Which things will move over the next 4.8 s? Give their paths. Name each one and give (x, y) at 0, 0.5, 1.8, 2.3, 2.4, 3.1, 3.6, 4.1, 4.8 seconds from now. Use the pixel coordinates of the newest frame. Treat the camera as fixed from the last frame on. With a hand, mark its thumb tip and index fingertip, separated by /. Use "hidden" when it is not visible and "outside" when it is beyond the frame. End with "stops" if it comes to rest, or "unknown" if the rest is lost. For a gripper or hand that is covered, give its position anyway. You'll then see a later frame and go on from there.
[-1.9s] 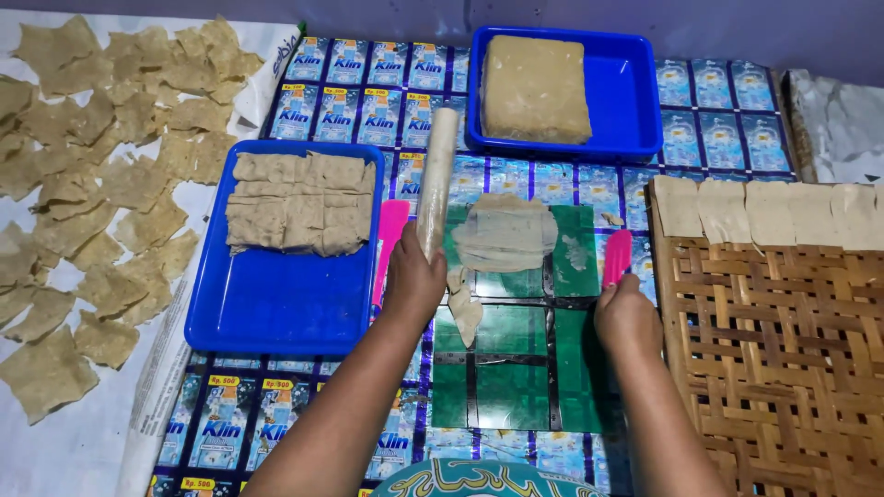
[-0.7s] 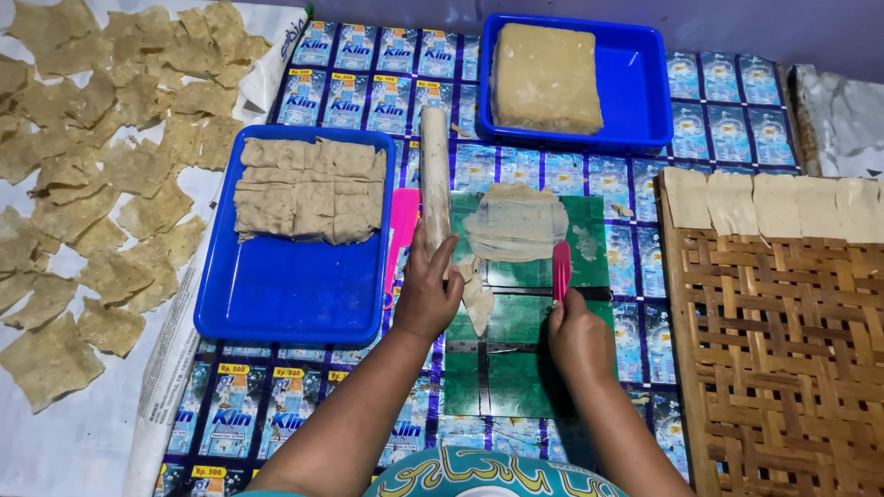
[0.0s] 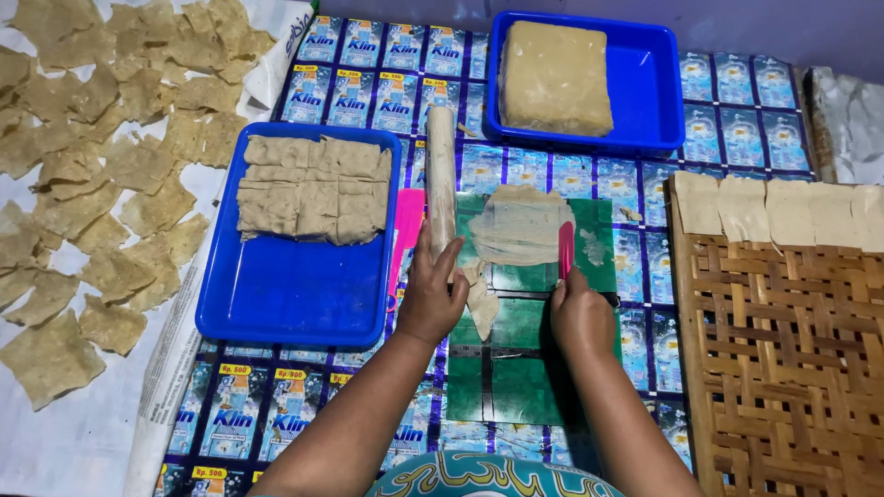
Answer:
pink plastic spatula: (566, 258) (567, 227) (501, 262) (498, 226) (497, 222) (595, 203) (587, 204) (570, 201) (528, 201)
right hand: (562, 288)/(570, 275) (562, 253)/(568, 249) (499, 295)/(507, 278) (496, 255)/(504, 242) (496, 251)/(504, 237) (611, 205)/(613, 203) (608, 209)/(606, 203) (591, 209)/(590, 205) (548, 212)/(546, 203)

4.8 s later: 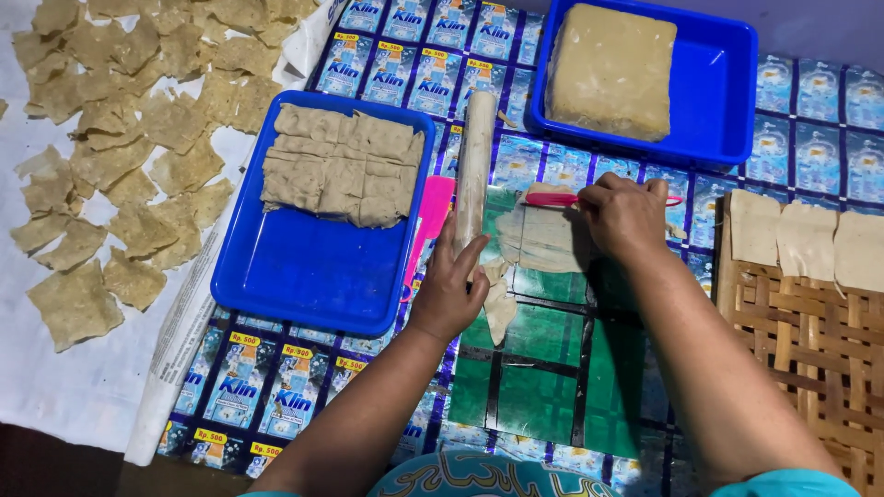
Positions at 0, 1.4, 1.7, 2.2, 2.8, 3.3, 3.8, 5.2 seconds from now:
pink plastic spatula: (565, 200) (603, 250) (582, 247) (561, 238) (626, 284) (619, 219) (622, 286) (608, 297)
right hand: (586, 215)/(585, 204) (630, 262)/(627, 257) (607, 256)/(603, 254) (585, 258)/(583, 252) (628, 295)/(630, 293) (640, 235)/(625, 229) (622, 302)/(624, 316) (623, 317)/(612, 304)

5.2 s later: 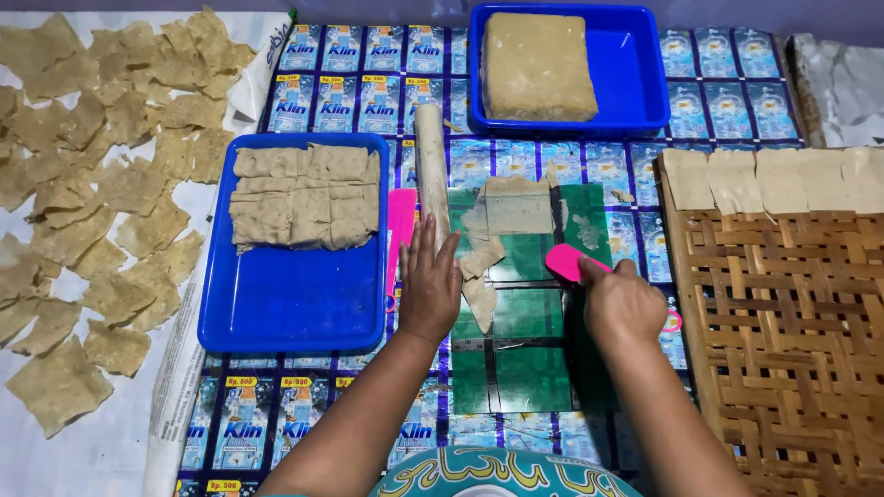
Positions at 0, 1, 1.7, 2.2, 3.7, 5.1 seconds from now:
pink plastic spatula: (576, 268) (576, 232) (595, 233) stops
thin rectangular dough sheet: (519, 213) (521, 195) (548, 236) (653, 297) outside outside
left hand: (453, 261)/(460, 231) (522, 212)/(513, 210) (516, 220)/(509, 224) (596, 277)/(597, 297) (662, 331)/(653, 284) (663, 313)/(658, 271)
right hand: (593, 282)/(581, 272) (607, 242)/(602, 252) (598, 226)/(570, 231) (705, 291)/(679, 287) outside (788, 275)/(780, 273)

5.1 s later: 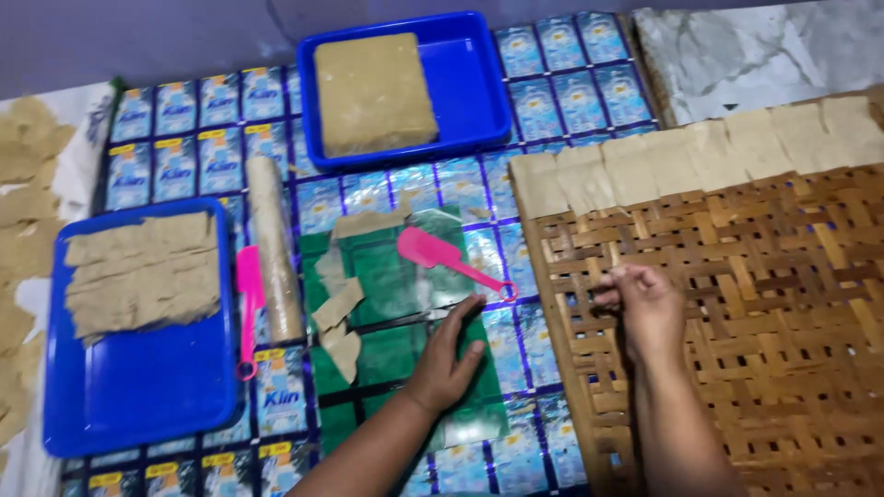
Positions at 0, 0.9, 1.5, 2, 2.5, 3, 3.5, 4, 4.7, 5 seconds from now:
pink plastic spatula: (446, 258) (411, 288) (350, 332) (362, 309) (359, 314) (406, 259) (403, 251) (372, 251) (395, 220) (404, 237)
bunch of dough scraps: (338, 329) (338, 329) (331, 332) (316, 294) (320, 288) (332, 272) (330, 243) (314, 237) (313, 241) (286, 252)
left hand: (481, 346)/(476, 300) (319, 384)/(294, 346) (314, 388)/(283, 350) (314, 391)/(289, 349) (318, 390)/(301, 349) (318, 370)/(320, 336) (347, 251)/(345, 243) (346, 250)/(347, 244) (333, 233)/(337, 221) (321, 251)/(330, 249)
right hand: (621, 273)/(615, 272) (455, 324)/(453, 308) (402, 355)/(391, 343) (414, 326)/(405, 313) (415, 326)/(387, 310) (455, 295)/(441, 272) (439, 286)/(432, 269) (422, 280)/(400, 258) (428, 228)/(427, 220) (452, 251)/(440, 241)

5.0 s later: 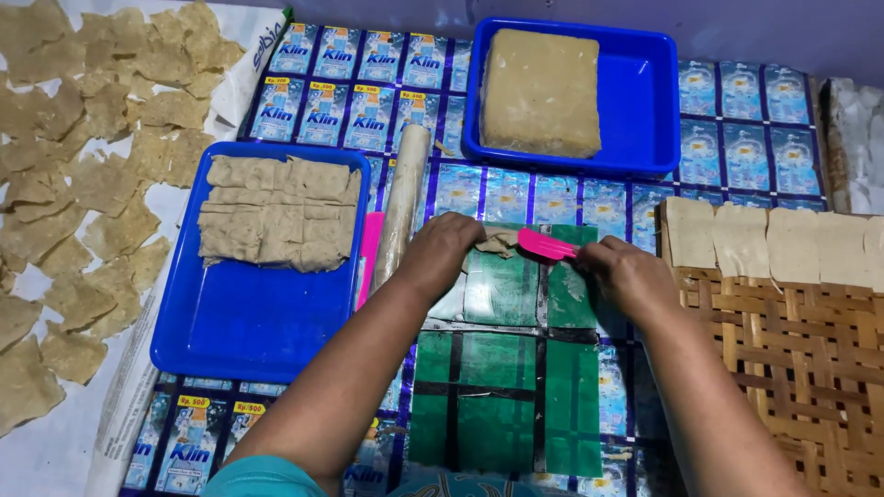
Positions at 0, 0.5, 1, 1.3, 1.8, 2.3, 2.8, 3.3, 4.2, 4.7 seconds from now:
pink plastic spatula: (555, 248) (533, 254) (556, 265) (531, 373) (537, 402) stops
plastic-wrapped rolling pin: (401, 210) (401, 210) (401, 210) (405, 222) (492, 248) (492, 246) (492, 243) (488, 255) (487, 266) (491, 240)
bunch of dough scraps: (497, 242) (496, 246) (482, 261) stops
left hand: (472, 240)/(480, 240) (487, 265)/(494, 236) (443, 261)/(456, 216) (392, 271)/(374, 228) (456, 280)/(462, 239) (449, 211)/(441, 217) (434, 207)/(443, 167) (440, 233)/(439, 205) (451, 262)/(443, 234) (442, 181)/(437, 150)
right hand: (598, 276)/(586, 262) (564, 283)/(537, 259) (593, 307)/(571, 273) (562, 412)/(546, 372) (551, 226)/(568, 229) (539, 209)/(547, 217) (541, 202)/(537, 187) (530, 235)/(536, 203) (524, 261)/(546, 225) (529, 180)/(543, 144)

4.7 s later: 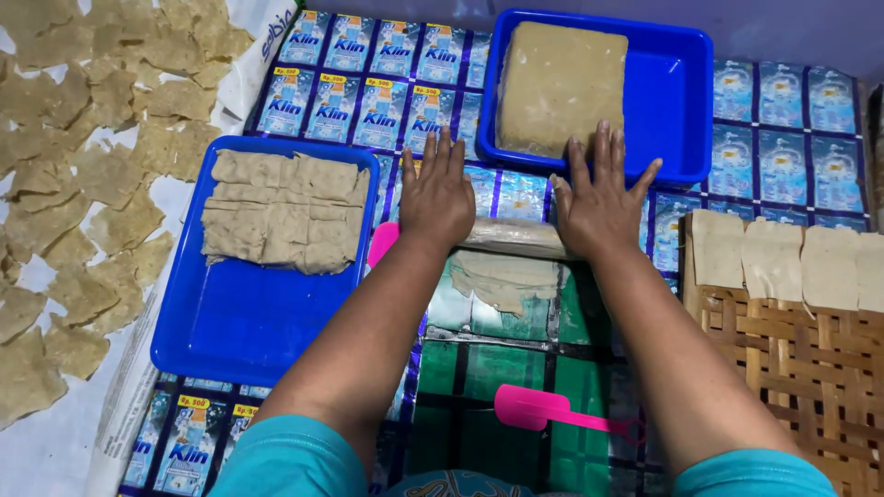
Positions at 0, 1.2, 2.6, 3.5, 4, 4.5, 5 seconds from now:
pink plastic spatula: (554, 411) (554, 411) (554, 411) (562, 376) (560, 336) (563, 306) (566, 270)
plastic-wrapped rolling pin: (511, 237) (499, 282) (497, 285) (413, 249) (414, 247) (413, 245) (412, 237)
left hand: (465, 177)/(460, 143) (459, 266)/(454, 233) (464, 282)/(453, 245) (432, 317)/(418, 278) (432, 319)/(425, 287) stops
right hand: (557, 179)/(575, 141) (540, 278)/(568, 239) (541, 277)/(553, 236) (564, 410)/(578, 396) (556, 357)/(569, 352) (559, 326)/(573, 321) (561, 291)/(574, 288)

